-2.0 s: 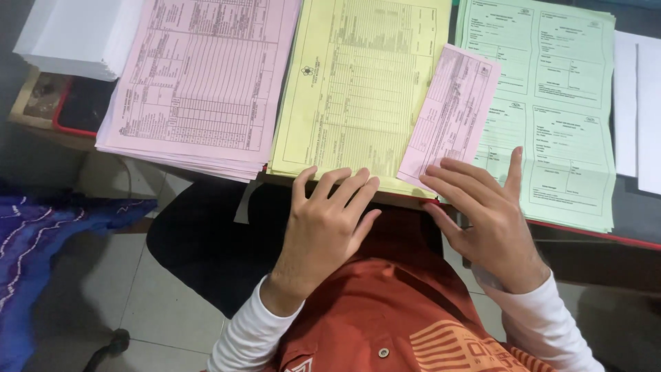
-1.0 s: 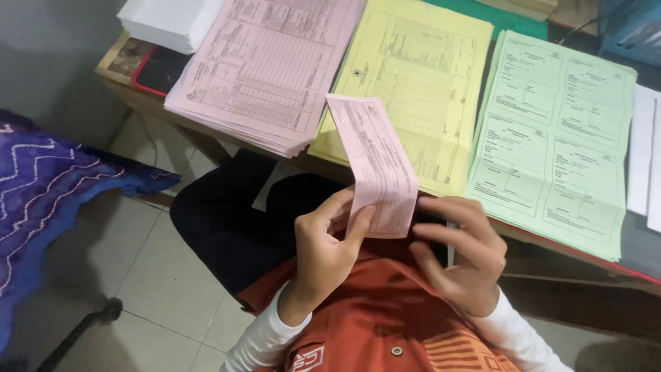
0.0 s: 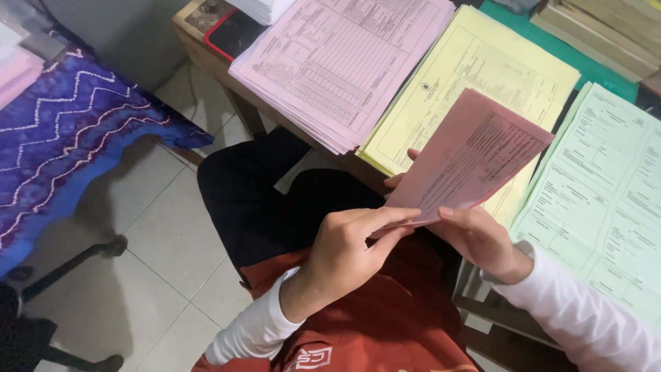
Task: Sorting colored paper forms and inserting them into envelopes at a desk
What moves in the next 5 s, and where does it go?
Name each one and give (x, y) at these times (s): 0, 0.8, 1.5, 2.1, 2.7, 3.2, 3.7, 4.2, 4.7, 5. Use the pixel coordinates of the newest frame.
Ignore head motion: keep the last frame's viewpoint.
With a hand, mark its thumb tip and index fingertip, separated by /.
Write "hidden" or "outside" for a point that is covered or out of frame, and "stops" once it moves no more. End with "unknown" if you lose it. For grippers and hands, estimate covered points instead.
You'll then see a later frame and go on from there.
pink printed form: (470, 160) (447, 163) (413, 182) (423, 183) (435, 153) (394, 105) (338, 51) (343, 49) (340, 47) (343, 53)
left hand: (410, 228)/(415, 212) (369, 206)/(348, 195) (372, 220)/(384, 180) (377, 226)/(385, 182) (326, 177)/(317, 177) (280, 157)/(279, 140) (288, 110)/(275, 84) (328, 118)/(289, 88) (357, 113)/(287, 63) (365, 114)/(297, 63)
right hand: (439, 212)/(412, 154) (459, 197)/(446, 168) (463, 187)/(436, 176) (480, 208)/(465, 191) (538, 127)/(508, 126) (484, 34)/(500, 27) outside (402, 44)/(410, 15) stops

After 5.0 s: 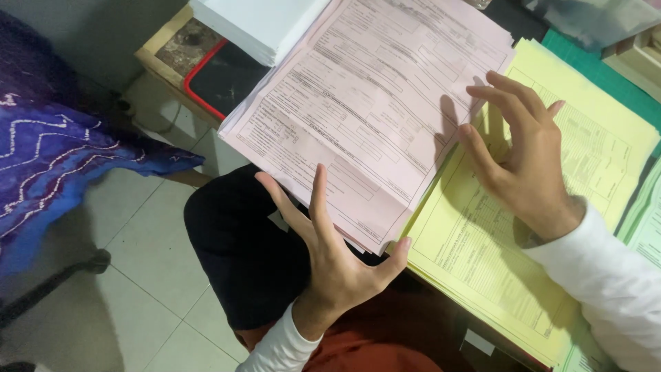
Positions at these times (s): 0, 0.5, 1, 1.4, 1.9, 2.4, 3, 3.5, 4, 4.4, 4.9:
left hand: (410, 240)/(317, 171) (387, 228)/(322, 171) (369, 215)/(297, 160) (392, 207)/(370, 164) (400, 213)/(379, 147) (397, 210)/(379, 150) (380, 221)/(366, 177) (394, 247)/(359, 179) (371, 225)/(336, 165) (310, 227)/(330, 192) (314, 211)/(321, 196)
right hand: (461, 125)/(470, 93) (447, 148)/(454, 105) (451, 151)/(453, 111) (430, 170)/(430, 126) (439, 161)/(446, 109) (429, 180)/(439, 109) (365, 170)/(363, 102) (353, 149)/(385, 41) (353, 154)/(397, 57) (349, 152)/(404, 97) (336, 96)/(385, 35)

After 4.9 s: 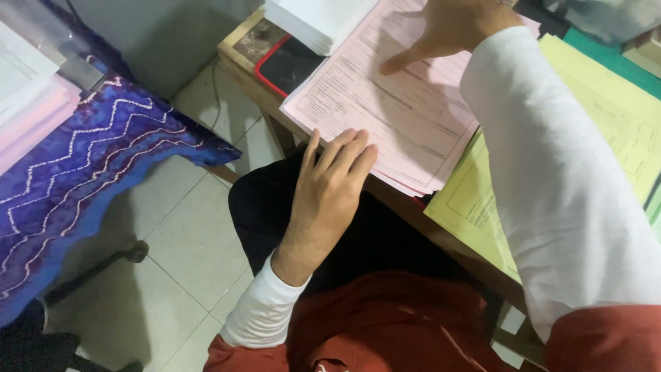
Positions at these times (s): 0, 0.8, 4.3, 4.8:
white envelope: hidden hidden outside (538, 229)
left hand: (367, 163)/(373, 150) (360, 159)/(369, 155) (590, 338)/(584, 251) (493, 287)/(483, 273)
right hand: (383, 75)/(424, 26) (400, 43)/(418, 31) outside (508, 279)/(517, 219)

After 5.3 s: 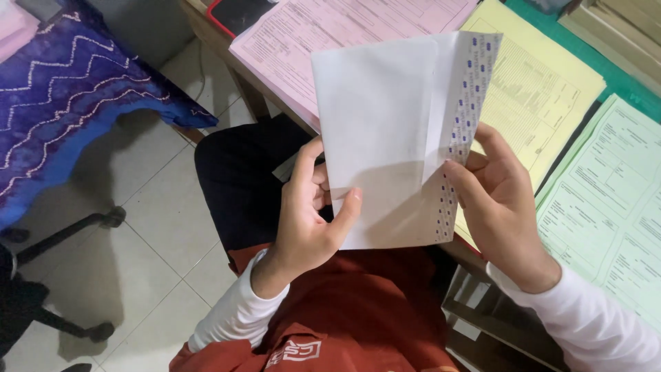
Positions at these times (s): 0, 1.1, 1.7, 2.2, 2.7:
white envelope: (398, 143) (403, 163) (385, 164) (283, 106) (330, 137)
green printed form: hidden hidden (445, 167) (519, 101) (471, 114)
left hand: (358, 192)/(339, 141) (354, 200)/(354, 148) (331, 182)/(352, 145) (253, 143)/(246, 110) (323, 172)/(305, 136)
right hand: (450, 165)/(448, 123) (431, 196)/(438, 169) (454, 169)/(467, 184) (545, 111)/(574, 67) (417, 198)/(421, 165)

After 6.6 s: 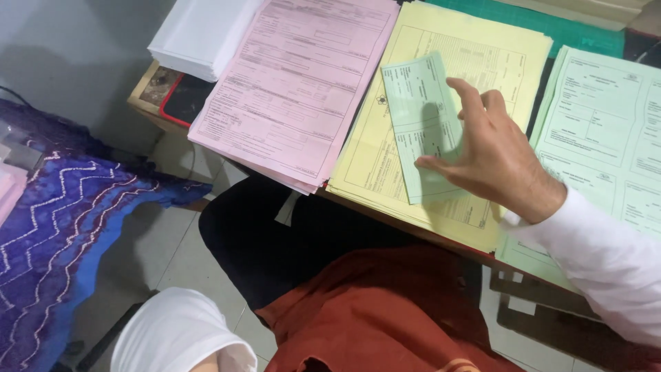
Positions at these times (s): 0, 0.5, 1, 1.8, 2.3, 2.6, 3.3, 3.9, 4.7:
pink printed form: (294, 83) (294, 83) (270, 119) (279, 109) (290, 96) (289, 98) (246, 134) stops
green printed form: (423, 129) (429, 110) (417, 114) (472, 89) (473, 86) (472, 89) (388, 140) (362, 170) (370, 169)
right hand: (419, 169)/(452, 80) (445, 120)/(454, 74) (458, 147)/(456, 85) (491, 103)/(498, 43) (493, 103)/(504, 48) (493, 104)/(502, 48) (428, 175)/(424, 131) (389, 250)/(391, 147) (431, 202)/(392, 155)

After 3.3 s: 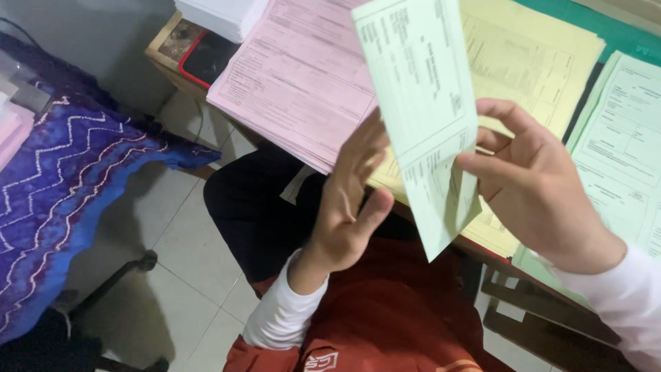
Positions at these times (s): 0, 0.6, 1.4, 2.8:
green printed form: (426, 119) (397, 147) (404, 147) (425, 120)
left hand: (387, 198)/(382, 127) (418, 231)/(368, 176) (372, 209)/(361, 178) (314, 115)/(303, 85)
right hand: (463, 162)/(464, 115) (415, 234)/(430, 126) (468, 190)/(427, 136) (557, 140)/(559, 130)

